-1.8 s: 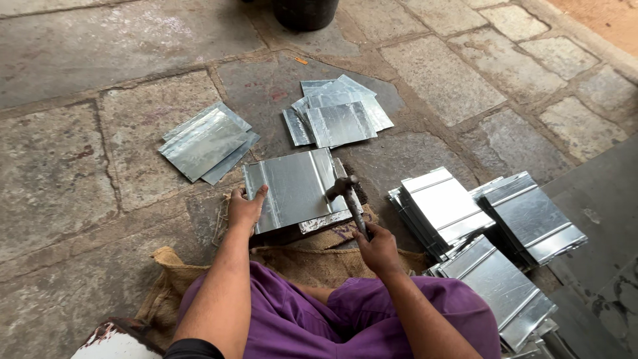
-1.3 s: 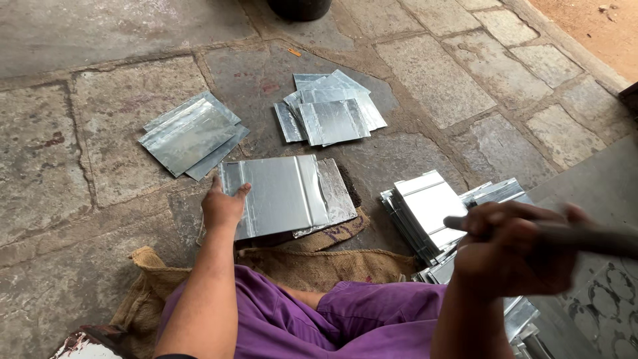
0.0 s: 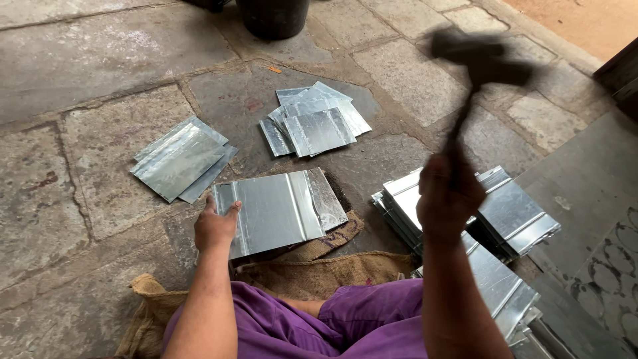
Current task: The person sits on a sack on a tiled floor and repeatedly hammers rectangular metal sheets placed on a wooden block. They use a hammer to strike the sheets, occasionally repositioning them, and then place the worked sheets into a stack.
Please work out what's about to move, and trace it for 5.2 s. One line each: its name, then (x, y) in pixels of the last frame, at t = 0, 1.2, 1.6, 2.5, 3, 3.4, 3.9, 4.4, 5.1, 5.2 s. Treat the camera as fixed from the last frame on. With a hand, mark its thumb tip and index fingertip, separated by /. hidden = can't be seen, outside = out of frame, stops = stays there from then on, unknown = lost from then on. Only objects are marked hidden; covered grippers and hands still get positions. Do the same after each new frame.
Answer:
hammer: (475, 88) (361, 149) (345, 195) (413, 134) (345, 202) (584, 195) (439, 130) (342, 190) (362, 182) (392, 173)
left hand: (241, 203)/(207, 197) (240, 200)/(207, 192) (240, 202)/(208, 195) (237, 201)/(206, 195) (238, 202)/(208, 196) (236, 201)/(206, 198) (232, 203)/(204, 200) (226, 200)/(209, 207) (225, 202)/(216, 206) (226, 203)/(216, 209)
right hand: (439, 166)/(438, 150) (371, 189)/(367, 202) (362, 221)/(358, 218) (406, 193)/(405, 197) (361, 224)/(360, 227) (454, 218)/(455, 205) (423, 203)/(421, 201) (359, 230)/(360, 224) (371, 227)/(373, 218) (388, 228)/(389, 218)

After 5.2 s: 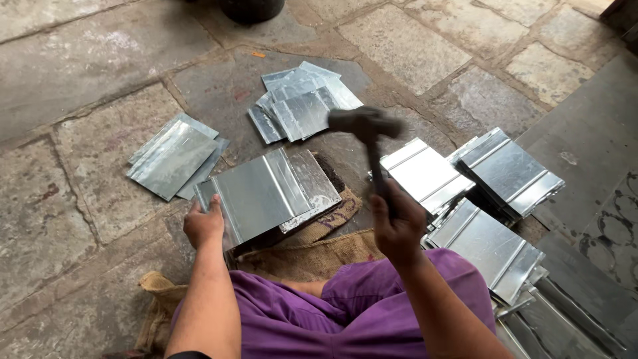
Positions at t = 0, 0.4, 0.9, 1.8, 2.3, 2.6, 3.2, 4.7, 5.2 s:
hammer: (372, 146) (334, 177) (334, 195) (321, 163) (331, 174) (349, 166) (358, 167) (331, 188) (332, 177)
ribbed rectangular metal sheet: (253, 196) (252, 198) (255, 196) (262, 202) (261, 204) (252, 192) (269, 192) (252, 192) (254, 195)
left hand: (217, 198)/(209, 205) (215, 196)/(199, 201) (215, 197)/(206, 206) (222, 198)/(201, 203) (220, 204)/(205, 212) (206, 197)/(206, 201) (220, 212)/(214, 208) (226, 191)/(195, 195) (228, 193)/(196, 195)
right hand: (374, 202)/(374, 192) (352, 215)/(353, 210) (349, 225)/(353, 216) (339, 198)/(340, 192) (341, 200)/(344, 208) (353, 197)/(348, 201) (359, 199)/(361, 202) (341, 214)/(343, 200) (341, 204)/(342, 197)

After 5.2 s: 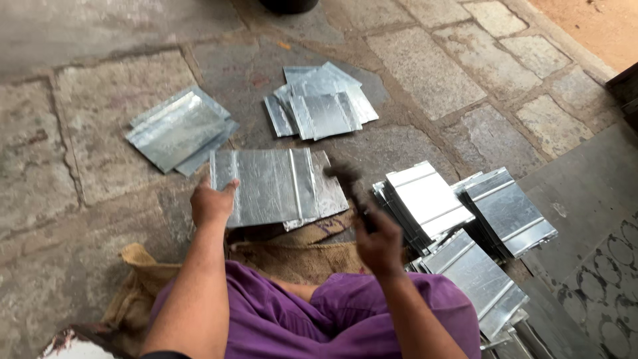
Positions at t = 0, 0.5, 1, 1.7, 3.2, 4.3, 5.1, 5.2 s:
hammer: (351, 186) (345, 188) (350, 191) (359, 195) (358, 196) (330, 198) (393, 179) (383, 188)
right hand: (355, 216)/(357, 208) (350, 216)/(356, 203) (353, 218)/(358, 206) (354, 220)/(356, 208) (355, 217)/(358, 206) (345, 213)/(344, 209) (371, 208)/(370, 199) (367, 212)/(366, 202)

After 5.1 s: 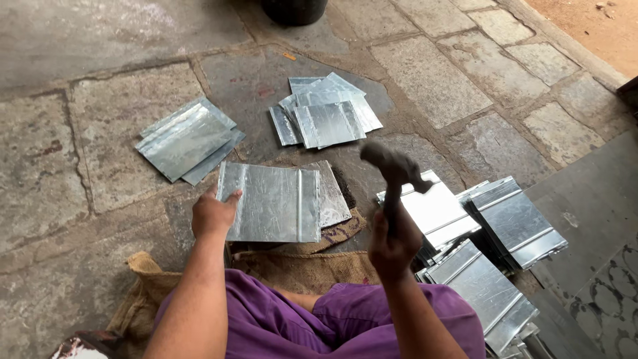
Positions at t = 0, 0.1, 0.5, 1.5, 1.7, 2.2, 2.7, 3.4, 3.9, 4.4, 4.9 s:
hammer: (394, 186) (383, 195) (391, 181) (374, 184) (335, 189) (340, 183) (342, 181) (361, 173) (342, 180) (343, 200) (415, 170)
ribbed rectangular metal sheet: (269, 202) (269, 203) (269, 203) (268, 205) (267, 203) (267, 202) (269, 207) (268, 207) (269, 202) (266, 197) (278, 217)
left hand: (241, 192)/(212, 186) (242, 192)/(213, 186) (242, 192)/(212, 186) (240, 192)/(210, 185) (240, 191)/(210, 185) (240, 190)/(210, 184) (242, 192)/(212, 185) (242, 192)/(211, 188) (234, 192)/(207, 191) (227, 186)/(208, 191) (249, 199)/(221, 188)
right hand: (372, 215)/(371, 206) (367, 219)/(367, 209) (373, 210)/(373, 200) (363, 207)/(368, 194) (343, 212)/(344, 206) (343, 209)/(346, 202) (345, 205)/(345, 201) (352, 197)/(355, 187) (346, 206)/(345, 201) (343, 224)/(348, 218) (408, 218)/(408, 207)

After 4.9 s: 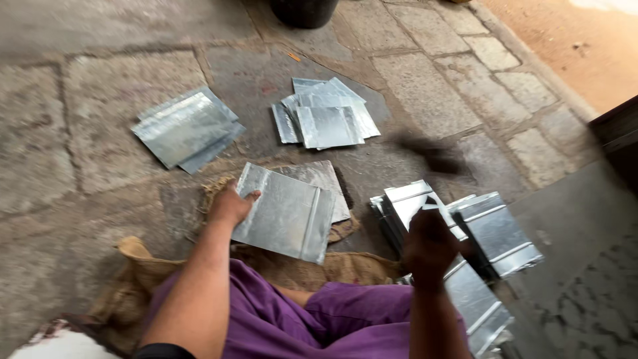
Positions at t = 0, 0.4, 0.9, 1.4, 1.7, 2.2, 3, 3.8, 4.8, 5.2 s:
hammer: (431, 172) (400, 180) (519, 189) (468, 142) (335, 195) (467, 219) (344, 190) (451, 138) (336, 198) (547, 185)
right hand: (421, 215)/(421, 205) (387, 212)/(383, 217) (421, 207)/(425, 192) (423, 197)/(421, 189) (346, 215)/(349, 212) (400, 213)/(403, 211) (345, 217)/(348, 214) (414, 204)/(412, 201) (341, 223)/(346, 215) (453, 216)/(456, 198)

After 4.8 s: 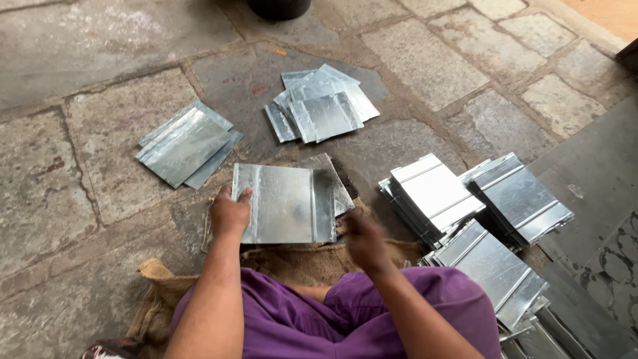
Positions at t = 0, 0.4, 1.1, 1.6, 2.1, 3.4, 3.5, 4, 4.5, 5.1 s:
hammer: (334, 194) (554, 148) (555, 206) (503, 133) (370, 156) (405, 120) (522, 126) (372, 143) (329, 193) (324, 205)
ribbed rectangular metal sheet: (283, 204) (284, 204) (282, 201) (281, 200) (279, 200) (277, 191) (279, 195) (275, 193) (275, 190) (272, 188)
left hand: (249, 190)/(232, 188) (250, 189)/(229, 185) (246, 188)/(230, 186) (244, 188)/(231, 188) (239, 187)/(230, 191) stops
right hand: (343, 219)/(347, 210) (454, 197)/(456, 176) (400, 207)/(401, 200) (423, 202)/(430, 192) (373, 207)/(374, 200) (401, 191)/(402, 188) (438, 192)/(445, 174) (380, 199)/(384, 187) (347, 222)/(348, 215) (343, 225)/(343, 215)

